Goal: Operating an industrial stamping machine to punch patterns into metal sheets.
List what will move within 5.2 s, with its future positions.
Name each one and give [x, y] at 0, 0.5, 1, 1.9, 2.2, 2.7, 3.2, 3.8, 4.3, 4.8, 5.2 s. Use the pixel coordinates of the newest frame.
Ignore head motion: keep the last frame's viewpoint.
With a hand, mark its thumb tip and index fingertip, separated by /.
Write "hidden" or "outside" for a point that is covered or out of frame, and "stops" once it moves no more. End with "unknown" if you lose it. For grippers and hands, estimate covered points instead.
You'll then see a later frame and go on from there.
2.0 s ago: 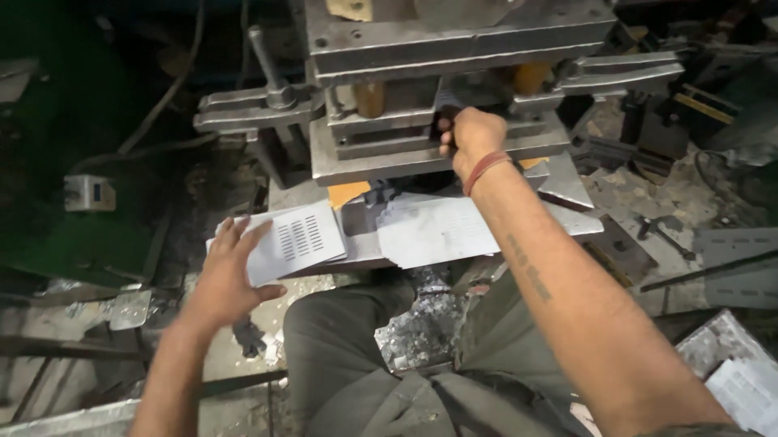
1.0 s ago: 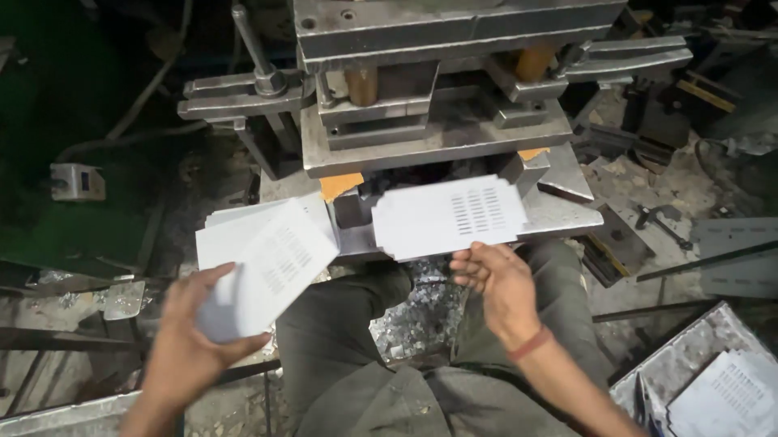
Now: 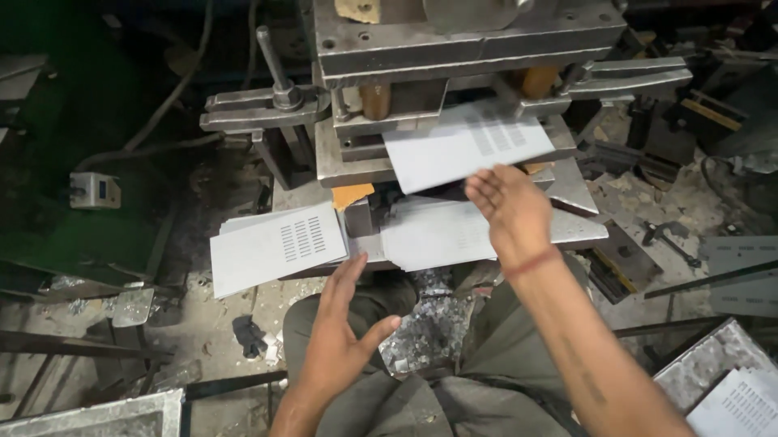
slotted metal sheet: [467, 144] [472, 94] [459, 102] [461, 231] [461, 230] [461, 230] [461, 230] [461, 230] [461, 230] hidden hidden
slotted metal sheet: [277, 249] [277, 249] [277, 243] [268, 253] [379, 263] [473, 135] [471, 97] [470, 102] [471, 94] [455, 230] [457, 231]
slotted metal sheet: hidden hidden hidden [284, 244] [284, 244] [284, 244] [284, 244] [292, 240] [281, 241] [345, 267] [447, 226]
left hand: [402, 321]/[365, 255] [382, 328]/[356, 268] [276, 300]/[265, 219] [261, 322]/[223, 245] [371, 327]/[342, 253] [388, 296]/[345, 225] [373, 318]/[341, 258] [275, 289]/[272, 218] [266, 295]/[247, 217] [344, 336]/[307, 259] [446, 320]/[392, 204]
right hand: [502, 168]/[492, 165] [483, 118]/[472, 110] [473, 122]/[451, 118] [484, 252]/[477, 253] [440, 294]/[428, 285] [502, 149]/[485, 151] [477, 119]/[461, 114] [478, 119]/[457, 122] [486, 117]/[476, 108] [482, 253]/[472, 261] [468, 252]/[458, 251]

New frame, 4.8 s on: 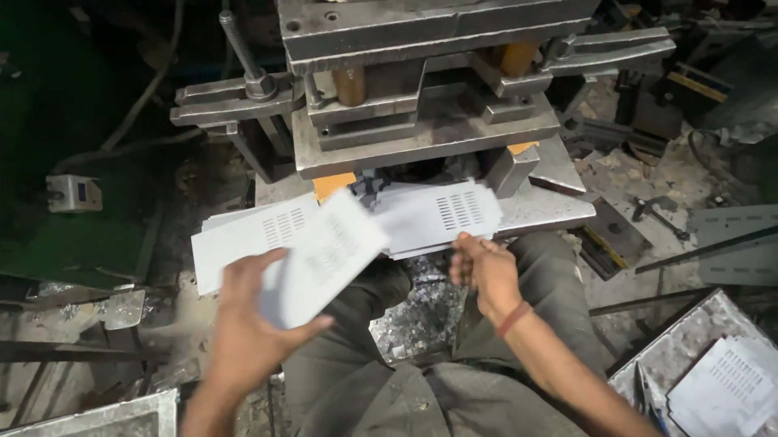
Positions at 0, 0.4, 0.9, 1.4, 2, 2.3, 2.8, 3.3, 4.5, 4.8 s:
slotted metal sheet: [322, 260] [421, 212] [458, 76] [457, 74] [446, 84] [448, 82] [440, 214] [438, 222] stops
slotted metal sheet: [247, 239] [247, 239] [247, 239] [247, 239] [268, 231] [255, 233] [331, 261] [440, 172] [453, 76] [451, 84]
left hand: [328, 329]/[286, 253] [427, 307]/[368, 192] [373, 298]/[334, 231] [358, 301]/[331, 241] [254, 284]/[248, 207] [232, 292]/[218, 206] [331, 329]/[293, 250] [407, 265]/[357, 187] [288, 272]/[270, 210] [258, 283]/[248, 212]
right hand: [465, 237]/[455, 246] [448, 238]/[438, 237] [466, 104]/[463, 102] [462, 103]/[448, 96] [458, 98]/[441, 102] [460, 96]/[444, 95] [466, 238]/[453, 245] [477, 199]/[462, 204] [458, 105]/[438, 100] [459, 102]/[436, 102]

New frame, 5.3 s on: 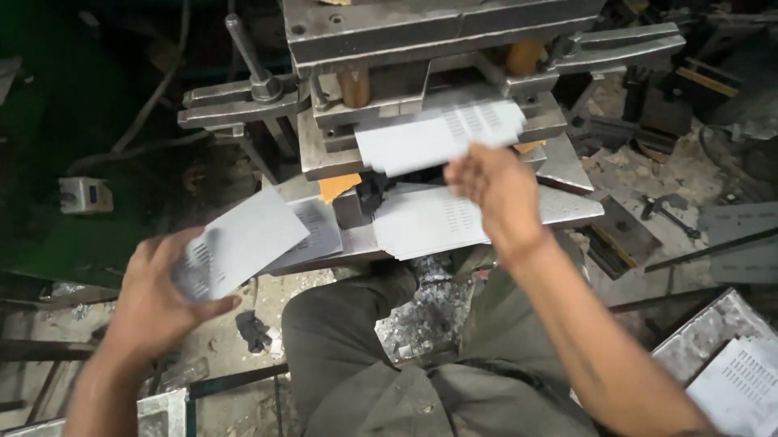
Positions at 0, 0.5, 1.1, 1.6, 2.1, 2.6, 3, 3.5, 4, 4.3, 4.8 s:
slotted metal sheet: [440, 135] [437, 222] stops
slotted metal sheet: [241, 244] [381, 249] [453, 111] [464, 77] [459, 93] [444, 127] [450, 166] [427, 307] [399, 232] [433, 170] [450, 112]
left hand: [239, 311]/[201, 231] [381, 316]/[344, 239] [389, 301]/[345, 230] [377, 316]/[347, 252] [352, 329]/[328, 271] [351, 328]/[329, 274] [344, 329]/[331, 283] [333, 296]/[361, 266] [339, 259]/[346, 242] [366, 176]/[372, 179] [382, 173]/[387, 154]
right hand: [476, 147]/[460, 139] [436, 280]/[436, 292] [482, 110]/[469, 113] [466, 106]/[449, 100] [457, 114]/[448, 114] [473, 149]/[461, 154] [485, 176]/[486, 182] [438, 281]/[463, 288] [499, 201]/[500, 206] [464, 197]/[440, 209] [481, 128]/[462, 130]

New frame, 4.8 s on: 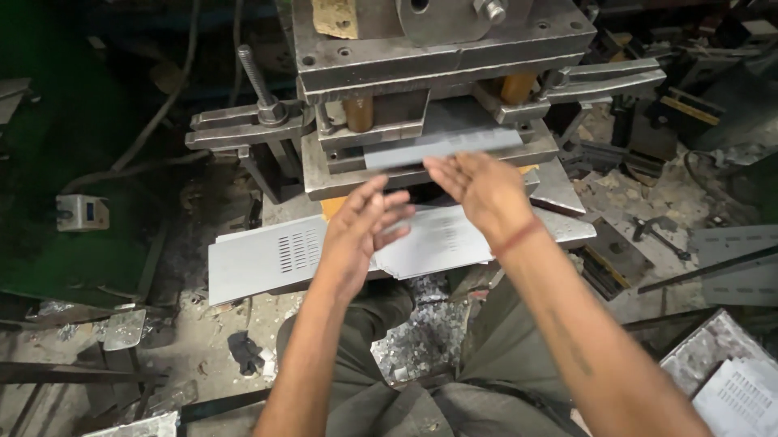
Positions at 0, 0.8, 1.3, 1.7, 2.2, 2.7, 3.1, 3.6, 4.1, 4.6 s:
slotted metal sheet: [442, 138] [466, 112] [454, 110] [448, 118] [452, 125] [441, 242] [434, 243] stops
slotted metal sheet: [271, 259] [271, 259] [271, 259] [271, 259] [285, 258] [269, 264] [398, 242] [452, 126] [462, 112] [451, 113]
left hand: [379, 196]/[384, 179] [402, 317]/[409, 293] [393, 323]/[399, 298] [377, 325]/[376, 295] [269, 308]/[267, 236] [246, 324]/[229, 245] [395, 320]/[361, 241] [376, 318]/[350, 260] [380, 335]/[358, 280] [332, 321]/[310, 273]
right hand: [472, 153]/[454, 155] [475, 134]/[465, 125] [459, 129]/[449, 127] [456, 139]/[441, 133] [457, 130]/[447, 141] [471, 266]/[469, 287] [418, 277]/[407, 276] [462, 143]/[455, 142] [459, 133]/[446, 129] [454, 135]/[443, 128]

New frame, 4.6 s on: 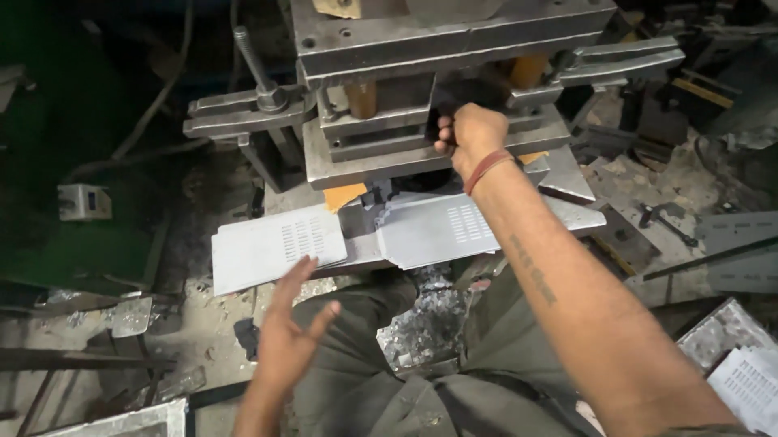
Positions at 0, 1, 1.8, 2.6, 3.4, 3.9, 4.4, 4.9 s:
slotted metal sheet: [462, 96] [444, 170] [437, 242] [437, 242] [437, 242] [437, 242] [437, 242] hidden
slotted metal sheet: [277, 248] [267, 265] [451, 192] [462, 97] [454, 94] [448, 102] [439, 177] [444, 235]
slotted metal sheet: hidden [279, 249] [279, 249] [279, 249] [279, 249] [277, 243] [259, 288] [354, 298]
left hand: [337, 310]/[314, 262] [265, 325]/[239, 252] [413, 297]/[364, 226] [412, 357]/[398, 300] [288, 270]/[275, 232] [273, 289]/[271, 216] [235, 315]/[286, 278] [361, 338]/[362, 279]
right hand: [463, 120]/[451, 113] [478, 205]/[466, 201] [482, 212]/[469, 213] [471, 121]/[463, 112] [456, 116]/[442, 122] [462, 117]/[442, 118] [474, 209]/[462, 186] [442, 284]/[442, 300]

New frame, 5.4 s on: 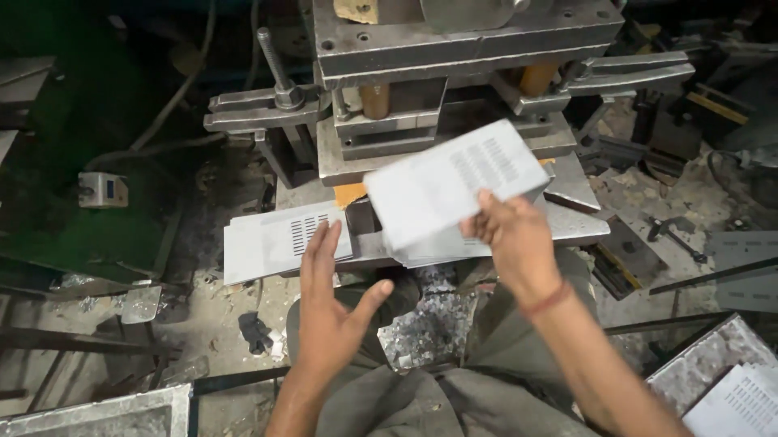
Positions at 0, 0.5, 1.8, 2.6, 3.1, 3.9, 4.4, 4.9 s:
slotted metal sheet: [456, 185] [481, 103] [483, 98] [473, 102] [468, 136] [489, 225] stops
slotted metal sheet: [286, 243] [286, 243] [286, 243] [286, 243] [295, 237] [423, 244] [480, 106] [485, 101]
left hand: [389, 286]/[337, 223] [405, 346]/[381, 290] [401, 367]/[383, 321] [311, 281]/[298, 238] [280, 284]/[278, 208] [418, 318]/[361, 226] [389, 338]/[346, 276] [396, 355]/[356, 295]
right hand: [486, 195]/[472, 195] [478, 124]/[474, 124] [489, 127]/[477, 113] [481, 118]/[460, 119] [476, 148]/[472, 159] [445, 281]/[435, 273] [478, 129]/[478, 128] [485, 122]/[474, 116]

